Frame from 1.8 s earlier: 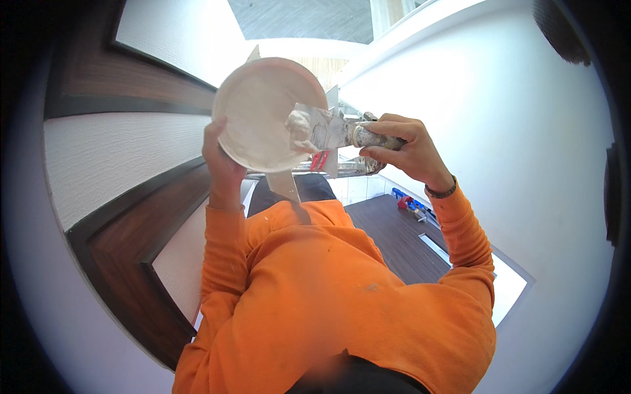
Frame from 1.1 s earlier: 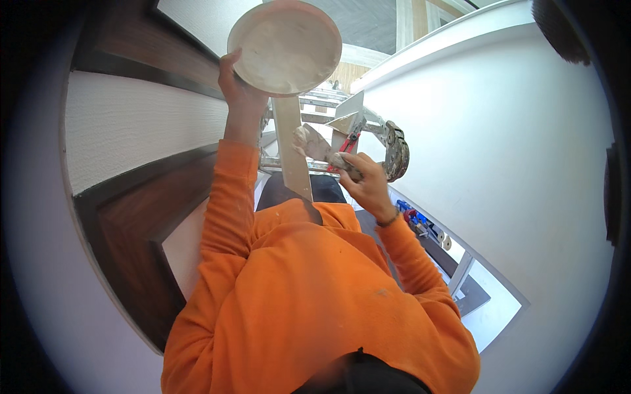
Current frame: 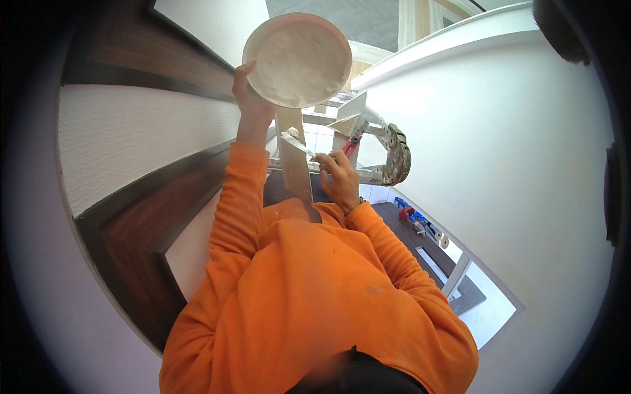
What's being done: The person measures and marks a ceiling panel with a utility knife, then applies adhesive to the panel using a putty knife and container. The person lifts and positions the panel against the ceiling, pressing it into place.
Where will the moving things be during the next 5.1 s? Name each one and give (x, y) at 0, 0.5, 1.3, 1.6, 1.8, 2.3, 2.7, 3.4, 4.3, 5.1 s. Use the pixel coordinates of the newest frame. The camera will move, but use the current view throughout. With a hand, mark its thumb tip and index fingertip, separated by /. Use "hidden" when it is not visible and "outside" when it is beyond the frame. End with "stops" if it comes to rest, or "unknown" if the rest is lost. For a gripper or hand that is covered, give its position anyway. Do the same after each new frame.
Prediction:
round tub of adhesive: (298, 60) (291, 64) (284, 71) (280, 79) (282, 80) (306, 83) (306, 83) (307, 85) (307, 84) (322, 120)
metal putty knife: (309, 153) (313, 163) (323, 168) (321, 169) (320, 172) (319, 176) (318, 187) (320, 189) (332, 193) (399, 141)
left hand: (251, 61)/(268, 45) (244, 66)/(260, 50) (235, 76)/(252, 58) (232, 83)/(250, 64) (235, 84)/(252, 67) (265, 91)/(279, 75) (268, 90)/(280, 77) (272, 88)/(281, 77) (271, 88)/(279, 76) (279, 112)/(293, 96)
right hand: (324, 167)/(319, 157) (329, 178)/(324, 167) (334, 185)/(334, 172) (334, 185)/(333, 171) (334, 186)/(333, 174) (334, 189)/(328, 181) (331, 200)/(327, 192) (335, 201)/(326, 192) (340, 206)/(338, 198) (413, 168)/(412, 147)

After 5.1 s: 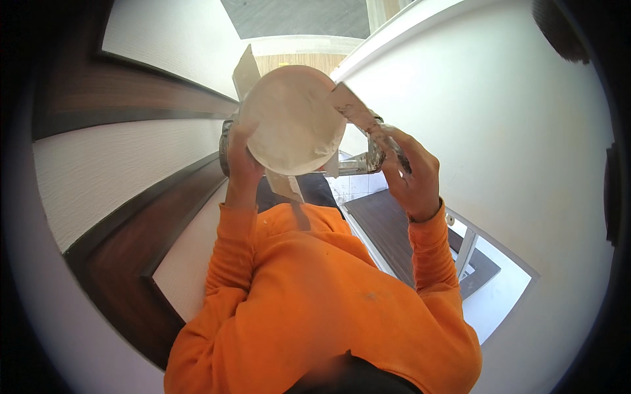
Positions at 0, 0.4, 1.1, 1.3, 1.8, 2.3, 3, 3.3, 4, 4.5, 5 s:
round tub of adhesive: (292, 120) (299, 126) (300, 133) (296, 136) (295, 138) (295, 135) (292, 131) (270, 103) (239, 39) (257, 9) (311, 84)
metal putty knife: (371, 126) (364, 151) (347, 162) (342, 165) (332, 173) (312, 173) (319, 165) (335, 164) (282, 132) (276, 132) (265, 132)
left hand: (246, 121)/(259, 102) (251, 123)/(268, 102) (265, 121)/(278, 106) (267, 126)/(279, 110) (265, 131)/(274, 113) (262, 128)/(270, 111) (246, 129)/(262, 109) (222, 109)/(237, 91) (183, 51)/(203, 32) (177, 22)/(208, 2) (261, 74)/(270, 63)
right hand: (392, 151)/(385, 129) (387, 161)/(377, 151) (373, 173)/(362, 166) (367, 177)/(355, 169) (348, 182)/(337, 170) (328, 180)/(319, 171) (334, 172)/(323, 162) (352, 174)/(338, 164) (293, 149)/(290, 135) (282, 149)/(282, 138) (267, 149)/(273, 133)

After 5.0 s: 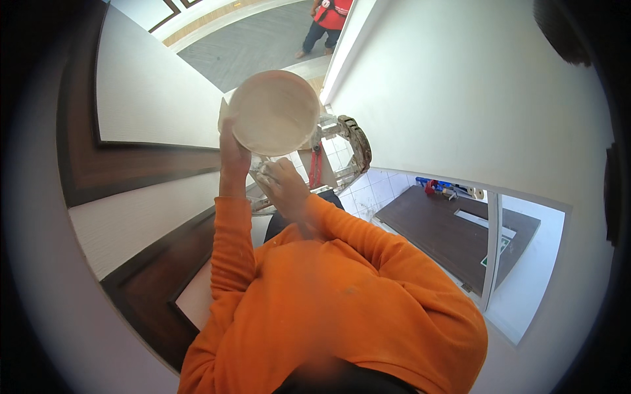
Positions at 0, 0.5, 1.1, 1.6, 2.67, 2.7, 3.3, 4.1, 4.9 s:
round tub of adhesive: (274, 112) (321, 139) (324, 144) (323, 145) (306, 156) stops
metal putty knife: (259, 167) (244, 159) (247, 163) (251, 162) (247, 165) (247, 162) (316, 115) (356, 109) (335, 140)
long beige panel strip: (224, 116) (224, 116) (224, 116) (224, 116) (243, 145) (243, 143) (280, 138) (312, 121) (279, 102)
left hand: (235, 119)/(242, 108) (279, 132)/(281, 132) (290, 138)/(290, 141) (299, 129)/(277, 123) (223, 122)/(227, 128) (221, 118)/(226, 124) (231, 73)/(256, 67) (264, 70)/(307, 54) (219, 67)/(261, 38)
right hand: (265, 182)/(267, 166) (263, 185)/(264, 167) (261, 189)/(256, 175) (256, 184)/(260, 162) (260, 186)/(257, 163) (258, 184)/(256, 160) (324, 152)/(319, 118) (377, 142)/(365, 110) (361, 173)/(346, 151)

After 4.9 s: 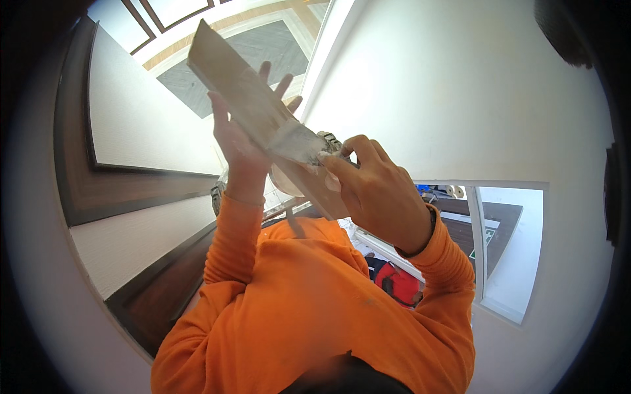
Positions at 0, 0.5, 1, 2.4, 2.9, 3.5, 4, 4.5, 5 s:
metal putty knife: (319, 154) (341, 171) (360, 181) (405, 187) (407, 200) (344, 183) (353, 195) (384, 219) (321, 127)
long beige panel strip: (266, 123) (261, 131) (260, 125) (289, 119) (256, 118) (237, 137) (247, 135) (251, 123) (269, 127)
left hand: (211, 93)/(246, 65) (190, 89)/(220, 64) (182, 83)/(214, 56) (183, 88)/(208, 54) (161, 84)/(191, 44) (205, 48)/(259, 16) (231, 32)/(282, 20) (221, 37)/(266, 21) (231, 44)/(278, 29)
right hand: (344, 180)/(330, 162) (373, 199)/(352, 178) (396, 210)/(374, 190) (410, 209)/(405, 192) (409, 221)/(407, 208) (365, 205)/(347, 185) (387, 222)/(367, 204) (401, 231)/(386, 217) (343, 144)/(326, 127)

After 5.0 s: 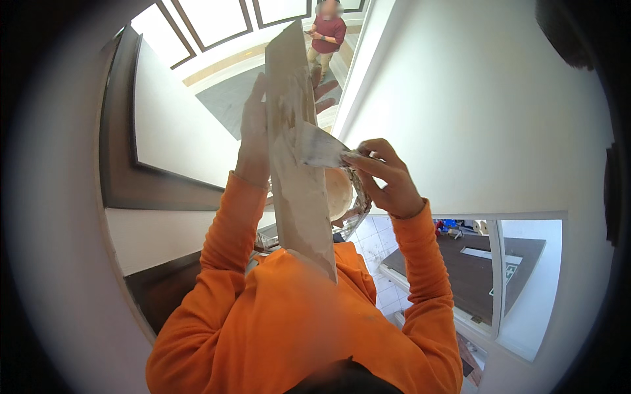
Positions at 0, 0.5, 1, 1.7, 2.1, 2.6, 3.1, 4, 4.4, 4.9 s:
metal putty knife: (342, 156) (383, 186) (324, 200) (305, 179) (307, 134) (324, 94) (347, 97) (384, 128) (388, 187) (395, 227)
long beige panel strip: (296, 153) (288, 163) (305, 163) (303, 170) (311, 181) (316, 158) (312, 157) (342, 151) (335, 143) (320, 140)
left hand: (265, 75)/(307, 64) (260, 74)/(301, 68) (267, 74)/(311, 74) (280, 81)/(313, 70) (283, 78)/(314, 73) (287, 82)/(337, 70) (282, 80)/(328, 68) (317, 81)/(345, 70) (300, 73)/(334, 61) (276, 69)/(310, 49)
right hand: (363, 173)/(346, 156) (405, 185)/(389, 180) (351, 201)/(339, 200) (328, 176)/(320, 177) (325, 126)/(308, 120) (351, 78)/(324, 84) (386, 94)/(357, 93) (403, 157)/(394, 140) (399, 221)/(394, 195) (410, 262)/(409, 247)

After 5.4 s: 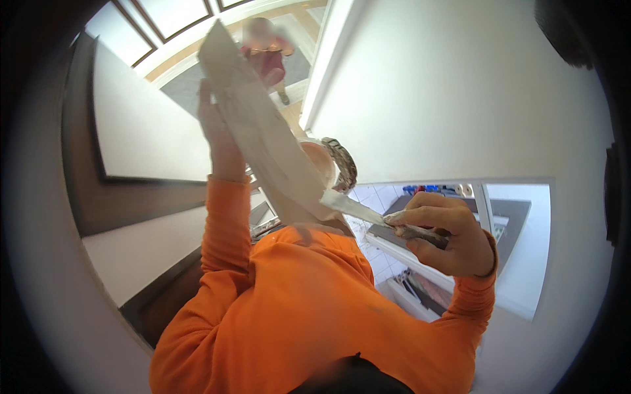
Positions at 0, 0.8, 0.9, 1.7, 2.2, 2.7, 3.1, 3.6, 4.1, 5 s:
metal putty knife: (382, 221) (277, 85) (293, 72) (270, 189) (241, 93) (215, 35) (231, 28) (246, 33) (228, 7) (235, 2)
long beige panel strip: (265, 136) (244, 164) (240, 164) (235, 168) (246, 159) (235, 152) (223, 141) (230, 141) (225, 142) (229, 131)
left hand: (204, 82)/(237, 49) (184, 116)/(211, 87) (180, 115)/(210, 80) (181, 113)/(205, 85) (186, 97)/(225, 71) (177, 104)/(226, 72) (170, 108)/(209, 69) (175, 104)/(214, 72) (174, 110)/(211, 74) (177, 97)/(218, 62)
right hand: (410, 241)/(390, 222) (306, 81)/(283, 81) (322, 71)/(299, 71) (293, 175)/(284, 183) (263, 58)/(244, 83) (228, 14)/(219, 23) (255, 21)/(234, 24) (277, 15)/(248, 28) outside (258, 7)/outside

